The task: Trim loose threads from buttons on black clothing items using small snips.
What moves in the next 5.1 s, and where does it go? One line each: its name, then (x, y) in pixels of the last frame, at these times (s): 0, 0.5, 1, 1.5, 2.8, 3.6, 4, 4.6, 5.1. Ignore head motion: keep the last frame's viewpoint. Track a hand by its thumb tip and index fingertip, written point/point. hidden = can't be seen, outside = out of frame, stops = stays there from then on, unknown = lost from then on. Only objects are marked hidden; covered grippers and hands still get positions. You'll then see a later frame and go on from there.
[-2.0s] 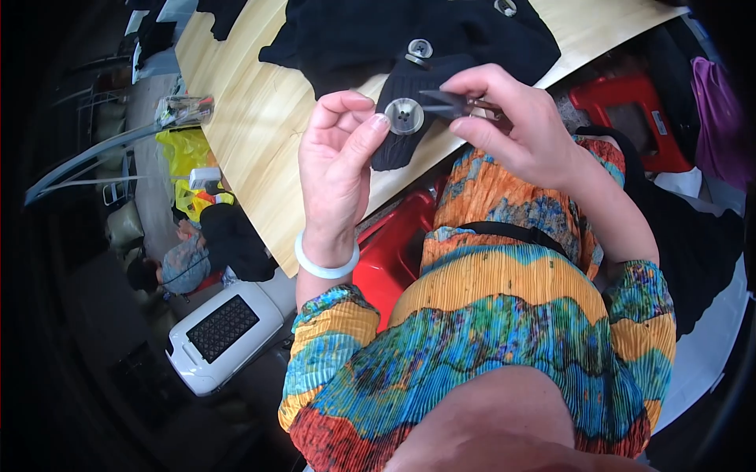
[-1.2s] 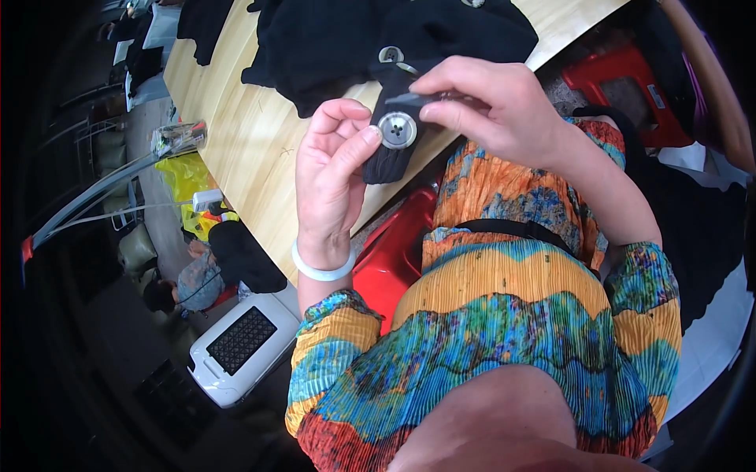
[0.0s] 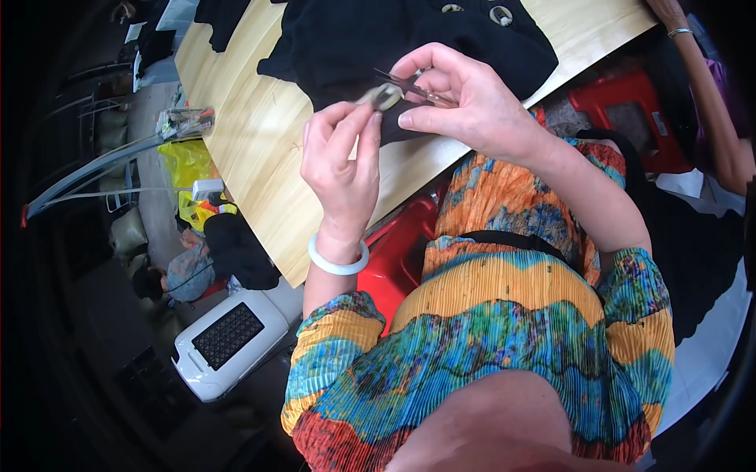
small thread snips: (416, 90) (425, 79) (443, 95) (457, 78) (499, 94) (507, 114) (518, 105) (511, 104) (541, 79)
black buttoned cardigan: (402, 50) (403, 43) (402, 42) (404, 41) (418, 46) (419, 74) (418, 61) (416, 62) (420, 55)
left hand: (373, 118)/(366, 104) (360, 108)/(368, 107) (377, 100)/(388, 98) (376, 99)/(386, 99) (384, 109)/(396, 109) (427, 147)/(440, 146) (430, 144)/(426, 144) (408, 97)/(421, 90) (390, 177)/(401, 170)
right hand: (408, 118)/(397, 80) (411, 100)/(407, 67) (446, 107)/(455, 88) (457, 97)/(459, 85) (476, 115)/(484, 77) (492, 127)/(487, 110) (503, 111)/(502, 96) (498, 112)/(495, 100) (526, 86)/(523, 76)

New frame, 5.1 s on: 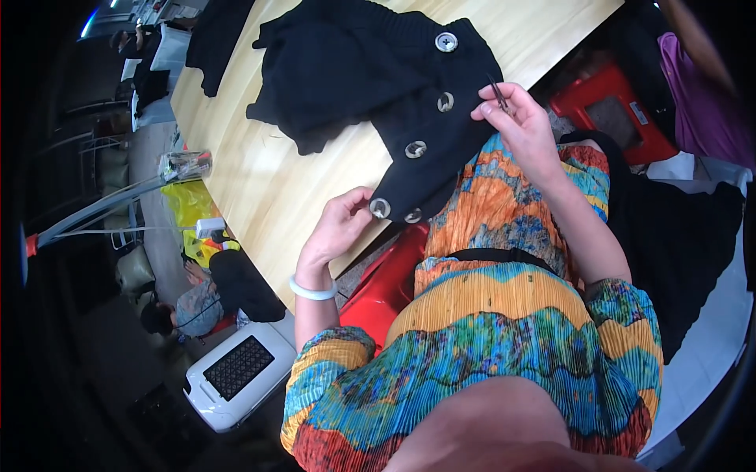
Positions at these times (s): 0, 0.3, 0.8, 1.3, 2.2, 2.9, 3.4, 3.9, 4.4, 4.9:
small thread snips: (499, 96) (498, 25) (485, 31) (481, 46) outside outside hidden hidden hidden (666, 186)
black buttoned cardigan: (384, 92) (384, 87) (393, 97) (385, 98) (356, 81) (317, 89) (290, 62) (195, 71) outside outside
left hand: (372, 208)/(382, 201) (344, 121)/(350, 113) (410, 58)/(409, 55) (427, 81)/(419, 86) (135, 58)/(156, 30) (203, 105)/(174, 48) (359, 222)/(289, 157) (209, 111)/(165, 110) unknown
right hand: (485, 105)/(482, 96) (483, 33)/(485, 27) (463, 39)/(469, 42) (453, 51)/(456, 50) outside (275, 83)/outside (90, 145)/(144, 55) unknown

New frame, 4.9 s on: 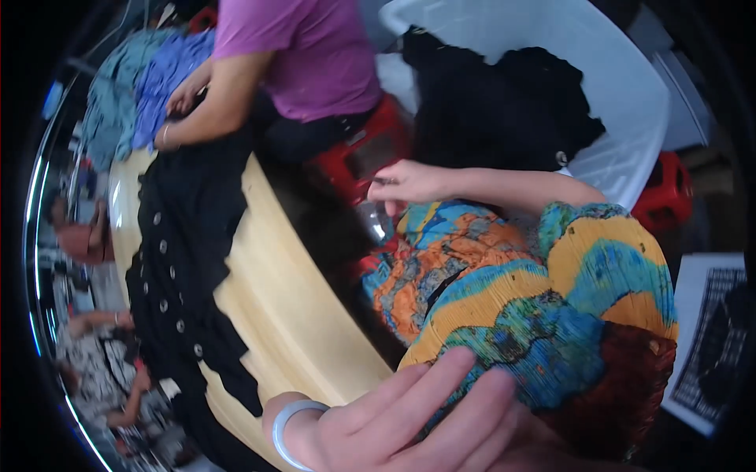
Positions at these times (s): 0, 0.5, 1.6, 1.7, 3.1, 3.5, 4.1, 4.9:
small thread snips: (380, 182) (553, 91) (580, 72) (579, 96) hidden (494, 53) (525, 90) hidden
black buttoned cardigan: (490, 112) (490, 112) (511, 125) (503, 122) (485, 96) (403, 177) (376, 181) (158, 292)
left hand: (456, 428)/(485, 417) (391, 242)/(408, 217) (523, 123)/(508, 108) (515, 122)/(503, 107) (403, 132)/(423, 110) (374, 190)/(365, 164) (124, 299)/(119, 240) unknown
right hand: (377, 192)/(376, 199) (553, 111)/(543, 100) (572, 78)/(573, 67) (576, 111)/(570, 95) outside (481, 136)/(437, 62) (516, 106)/(506, 79) unknown

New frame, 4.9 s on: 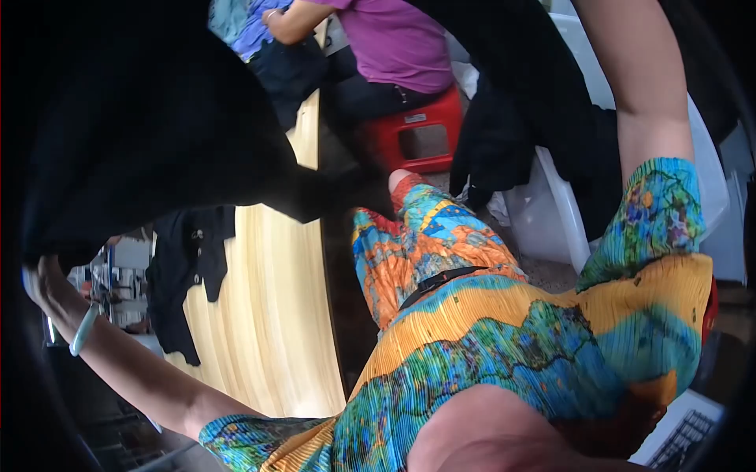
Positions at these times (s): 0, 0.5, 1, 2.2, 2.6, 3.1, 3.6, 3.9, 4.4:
small thread snips: hidden hidden hidden (249, 269) (209, 213) (261, 240) (306, 261) (295, 253) (269, 253)
black buttoned cardigan: (201, 118) (182, 288) (210, 406) (299, 346) (272, 339) (297, 346) (297, 346) (287, 342) (278, 340)
left hand: (98, 146)/(123, 109) (90, 339)/(96, 306) (136, 348)/(145, 331) (309, 305)/(296, 312) (190, 347)/(186, 343) (281, 411)/(268, 400) (297, 300)/(272, 310) (268, 314)/(272, 317) (270, 293)/(277, 296)

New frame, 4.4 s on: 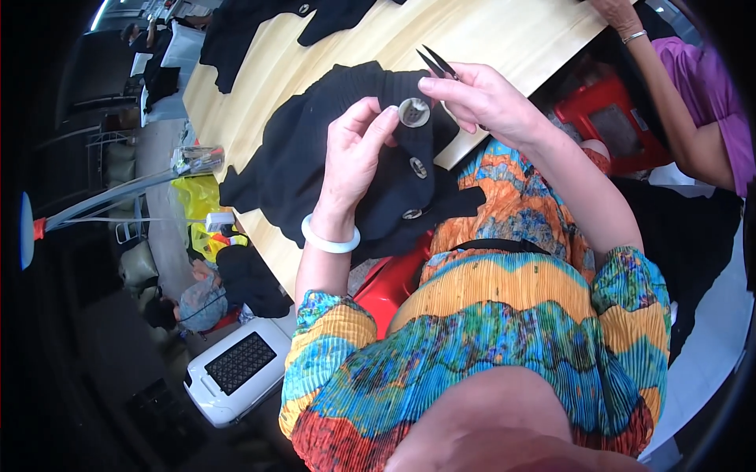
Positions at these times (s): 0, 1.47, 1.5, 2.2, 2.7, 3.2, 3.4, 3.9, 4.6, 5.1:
small thread snips: (444, 73) (448, 70) (449, 68) (451, 76) (437, 97) (446, 101) (442, 100) (444, 108) (456, 98) (425, 156)
black buttoned cardigan: (348, 163) (357, 166) (357, 165) (359, 158) (368, 161) (366, 166) (362, 165) (355, 164) (355, 161) (354, 155)
left hand: (394, 111)/(396, 119) (376, 93)/(385, 86) (379, 96)/(390, 91) (380, 104)/(395, 102) (386, 97)/(401, 93) (372, 48)/(380, 42) (365, 45)/(369, 42) (411, 160)/(390, 147) (389, 129)/(393, 130) (392, 137)/(398, 137)
right hand: (426, 80)/(424, 95) (428, 81)/(420, 86) (428, 78)/(419, 83) (457, 87)/(443, 74) (444, 111)/(441, 94) (419, 116)/(418, 102) (418, 109)/(416, 102) (418, 109)/(418, 110) (457, 101)/(446, 107) (431, 150)/(412, 170)

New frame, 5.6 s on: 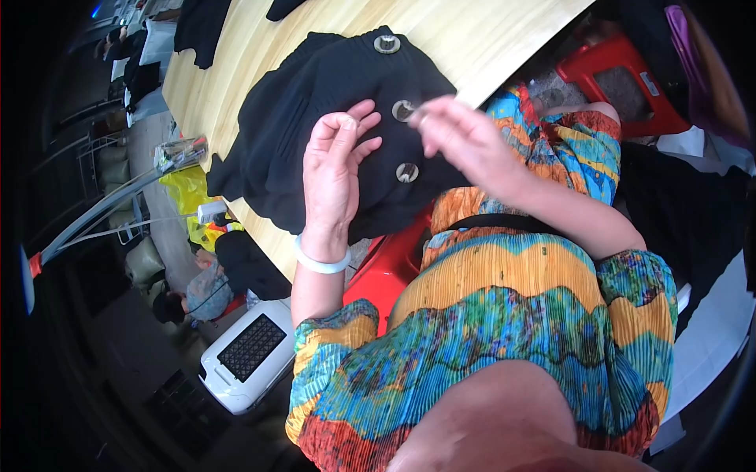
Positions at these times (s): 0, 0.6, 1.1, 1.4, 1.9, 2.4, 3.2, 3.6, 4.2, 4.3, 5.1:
small thread snips: (423, 118) (432, 73) (416, 57) (432, 93) (423, 103) (424, 103) (403, 135) (432, 100) (420, 106) (418, 105) (413, 137)
left hand: (349, 120)/(358, 120) (307, 181)/(289, 174) (248, 77)/(237, 78) (319, 141)/(313, 136) (394, 150)/(381, 130) (386, 137)/(383, 130) (387, 142)/(382, 144) (251, 187)/(251, 176) (391, 129)/(386, 116) (389, 129)/(386, 120) (368, 121)/(376, 124)
right hand: (427, 115)/(419, 119) (409, 91)/(417, 72) (393, 70)/(395, 65) (413, 111)/(415, 95) (405, 126)/(407, 110) (410, 124)/(408, 110) (410, 144)/(424, 129) (420, 118)/(424, 100) (404, 127)/(404, 109) (404, 127)/(402, 109) (412, 145)/(422, 129)

